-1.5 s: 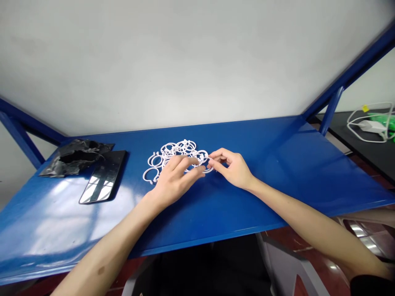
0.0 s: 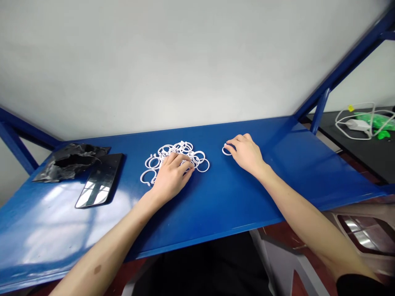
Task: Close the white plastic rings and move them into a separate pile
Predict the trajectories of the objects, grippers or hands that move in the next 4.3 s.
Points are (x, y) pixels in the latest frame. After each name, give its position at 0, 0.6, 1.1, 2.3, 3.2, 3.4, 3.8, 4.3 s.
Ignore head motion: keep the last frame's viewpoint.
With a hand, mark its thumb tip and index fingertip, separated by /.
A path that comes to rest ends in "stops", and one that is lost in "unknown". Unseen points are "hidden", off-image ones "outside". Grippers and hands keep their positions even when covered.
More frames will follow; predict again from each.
white plastic ring: (203, 165) (204, 166) (202, 173) (226, 148) stops
white plastic ring: hidden hidden (203, 165) (203, 168) (200, 169) (200, 171) (200, 166) (225, 151)
right hand: (224, 144)/(225, 144) (207, 163)/(206, 160) (204, 171)/(202, 172) (227, 145)/(225, 141) (206, 170)/(199, 165) (204, 172)/(198, 169) (205, 165)/(198, 161) (216, 152)/(213, 148)

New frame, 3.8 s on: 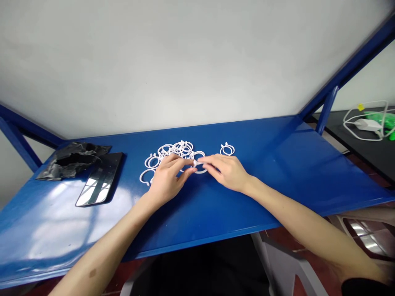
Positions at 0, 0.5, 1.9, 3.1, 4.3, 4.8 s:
white plastic ring: (200, 167) (225, 151) stops
white plastic ring: hidden (187, 164) (198, 175) (201, 179) hidden (227, 147)
left hand: (193, 167)/(194, 164) (189, 168)/(189, 170) (194, 172)/(196, 175) (197, 177)/(200, 179) (190, 173)/(197, 174) (194, 168)/(195, 164)
right hand: (205, 165)/(197, 162) (217, 153)/(213, 148) (202, 175)/(202, 179) (202, 181)/(203, 186) (216, 153)/(211, 149) (205, 169)/(202, 166)

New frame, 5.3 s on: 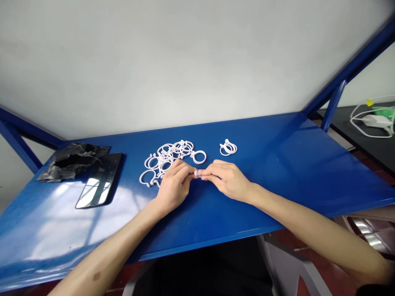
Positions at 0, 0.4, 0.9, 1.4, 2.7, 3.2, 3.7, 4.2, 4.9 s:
white plastic ring: (199, 174) (227, 146) (228, 146) (229, 147) hidden hidden hidden hidden hidden
white plastic ring: (199, 157) (197, 162) (197, 160) (201, 164) (221, 148) (230, 142) stops
white plastic ring: hidden hidden hidden hidden (201, 164) (195, 170) (197, 169) (198, 175) (218, 149)
left hand: (193, 169)/(197, 174) (195, 170)/(198, 167) (189, 166)/(194, 166) (197, 173)/(200, 173) (201, 175)/(203, 169) (194, 169)/(196, 167) (194, 164)/(195, 159) (194, 169)/(195, 165) (185, 158)/(186, 147)
right hand: (202, 175)/(197, 176) (226, 140)/(224, 141) (219, 146)/(216, 144) (207, 164)/(205, 161) (222, 141)/(217, 141) (231, 134)/(226, 137) (204, 170)/(198, 163) (203, 174)/(200, 175) (217, 146)/(214, 147)

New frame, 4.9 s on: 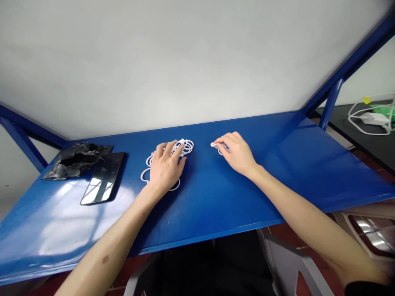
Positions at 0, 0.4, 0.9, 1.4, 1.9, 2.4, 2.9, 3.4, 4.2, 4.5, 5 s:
white plastic ring: (186, 146) (192, 149) (206, 165) (214, 156) (208, 164) (202, 165) (202, 167) (202, 172) (193, 162) (205, 163) (219, 150)
left hand: (185, 156)/(186, 146) (187, 157)/(187, 157) (197, 169)/(201, 169) (191, 164)/(196, 167) (200, 170)/(199, 166) (194, 162)/(195, 164) (198, 166)/(200, 164) (196, 169)/(198, 172) (190, 159)/(191, 158) (198, 168)/(199, 163) (195, 167)/(195, 168)
right hand: (216, 144)/(214, 146) (217, 145)/(214, 145) (204, 164)/(201, 157) (213, 150)/(211, 149) (209, 158)/(206, 156) (206, 166)/(198, 164) (206, 166)/(201, 166) (205, 172)/(199, 172) (205, 165)/(201, 157) (208, 159)/(209, 161) (216, 146)/(215, 147)

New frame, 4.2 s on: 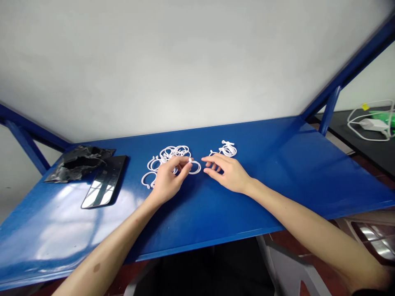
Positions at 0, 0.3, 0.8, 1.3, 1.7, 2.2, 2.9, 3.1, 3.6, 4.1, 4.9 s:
white plastic ring: (194, 167) (206, 168) (219, 155) (218, 156) (217, 156) (217, 156) (217, 156) (217, 156) hidden hidden hidden
white plastic ring: (192, 166) (192, 167) (195, 165) (203, 169) (201, 175) (201, 178) (223, 151) stops
white plastic ring: hidden hidden hidden hidden hidden hidden (180, 152) (180, 153) (190, 166) (195, 169) (200, 168)
left hand: (190, 164)/(191, 162) (199, 173)/(199, 168) (195, 171)/(195, 172) (196, 174)/(198, 168) (196, 170)/(197, 175) (193, 172)/(197, 176) (178, 162)/(177, 163) (178, 161)/(178, 162) (182, 157)/(184, 159) (194, 169)/(194, 158) (198, 169)/(203, 160)
right hand: (205, 169)/(202, 162) (208, 164)/(209, 165) (216, 151)/(215, 151) (208, 166)/(206, 163) (205, 173)/(203, 174) (203, 179)/(200, 179) (220, 149)/(217, 147) (216, 153)/(213, 149) (202, 175)/(197, 165) (203, 172)/(202, 169) (205, 169)/(206, 166)

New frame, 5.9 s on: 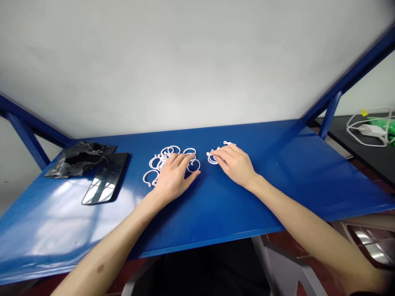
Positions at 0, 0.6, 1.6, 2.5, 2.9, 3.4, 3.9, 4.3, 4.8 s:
white plastic ring: (193, 165) (191, 165) (202, 163) (201, 173) (218, 150) (219, 146) stops
white plastic ring: (189, 153) (189, 153) (189, 153) (189, 153) (189, 153) (185, 157) (199, 164) (197, 167) (202, 170)
left hand: (198, 170)/(197, 156) (191, 164)/(195, 163) (193, 167)/(197, 164) (194, 169)/(200, 172) (185, 160)/(194, 151) (187, 160)/(188, 161) (201, 168)/(198, 161) (200, 166)/(193, 164) (204, 169)/(202, 173)
right hand: (216, 157)/(209, 154) (214, 159)/(209, 156) (208, 170)/(205, 170) (205, 176)/(199, 177) (218, 149)/(214, 149) (220, 149)/(216, 146) (200, 180)/(200, 169) (202, 176)/(205, 174) (207, 168)/(203, 168)

